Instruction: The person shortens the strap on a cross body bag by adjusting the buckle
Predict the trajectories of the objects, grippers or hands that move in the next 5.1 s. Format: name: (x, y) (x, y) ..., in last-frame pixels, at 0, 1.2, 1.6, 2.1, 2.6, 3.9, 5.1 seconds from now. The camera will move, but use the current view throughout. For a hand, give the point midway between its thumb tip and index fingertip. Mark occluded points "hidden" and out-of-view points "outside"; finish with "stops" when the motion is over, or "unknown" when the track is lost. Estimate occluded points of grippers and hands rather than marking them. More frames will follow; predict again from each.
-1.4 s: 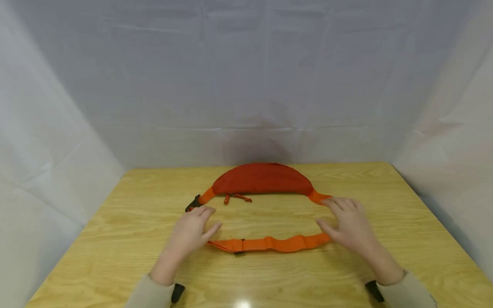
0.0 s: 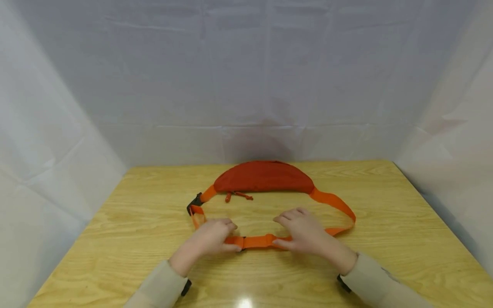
left hand: (233, 236) (230, 242) (231, 236) (234, 221) (242, 213) (249, 213) (257, 215)
right hand: (266, 229) (268, 239) (272, 234) (267, 224) (265, 220) (268, 213) (264, 212)

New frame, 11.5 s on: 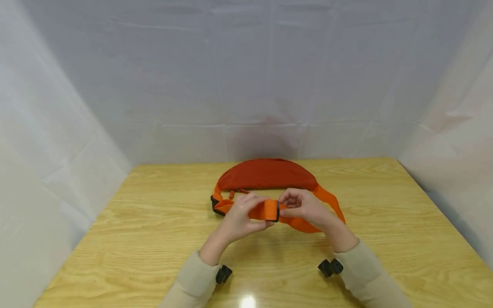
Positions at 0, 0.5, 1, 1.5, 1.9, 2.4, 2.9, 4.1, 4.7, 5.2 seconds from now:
left hand: (264, 210) (262, 209) (263, 210) (264, 211) (263, 209) (263, 209) (262, 209) (256, 209) (256, 209) (251, 202)

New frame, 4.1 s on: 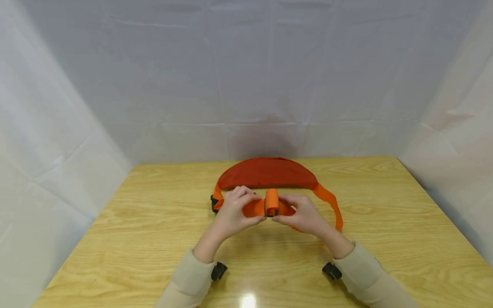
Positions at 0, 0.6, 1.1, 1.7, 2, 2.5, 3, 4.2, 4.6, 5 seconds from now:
left hand: (256, 208) (257, 208) (251, 201) (248, 200) (247, 201) (248, 201) (247, 202) (236, 198) (234, 196) (232, 195)

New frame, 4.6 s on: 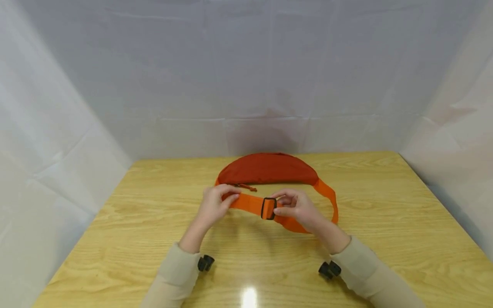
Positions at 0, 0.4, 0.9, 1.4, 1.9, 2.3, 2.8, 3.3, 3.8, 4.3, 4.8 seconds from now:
left hand: (235, 192) (233, 191) (229, 188) (225, 188) (224, 186) (220, 189) (226, 200) (249, 203) (261, 208) stops

